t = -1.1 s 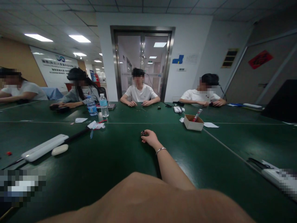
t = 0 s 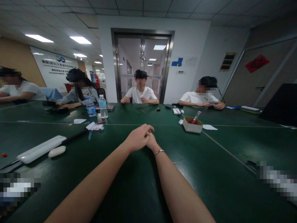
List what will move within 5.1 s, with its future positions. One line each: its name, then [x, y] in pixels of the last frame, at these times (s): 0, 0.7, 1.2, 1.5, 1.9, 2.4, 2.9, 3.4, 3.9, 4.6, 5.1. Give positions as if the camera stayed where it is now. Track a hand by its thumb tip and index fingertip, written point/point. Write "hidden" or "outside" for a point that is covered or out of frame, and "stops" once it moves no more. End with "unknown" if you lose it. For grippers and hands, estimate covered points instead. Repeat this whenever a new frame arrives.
left hand: [149, 136]/[155, 132] [141, 134]/[142, 132] [139, 133]/[140, 131] [139, 133]/[140, 132] [138, 134]/[139, 132] [140, 132]/[138, 137] [140, 132]/[138, 136] [140, 134]/[140, 132] [140, 132]/[138, 136] [139, 130]/[137, 139] [140, 133]/[139, 133]

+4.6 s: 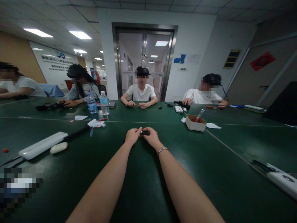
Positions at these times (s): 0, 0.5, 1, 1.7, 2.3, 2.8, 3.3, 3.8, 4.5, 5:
left hand: [142, 128]/[140, 136] [142, 131]/[142, 131] [141, 129]/[141, 130] [139, 130]/[141, 129] [140, 130]/[141, 127] [141, 130]/[142, 129] stops
right hand: [144, 136]/[142, 132] [146, 131]/[145, 129] stops

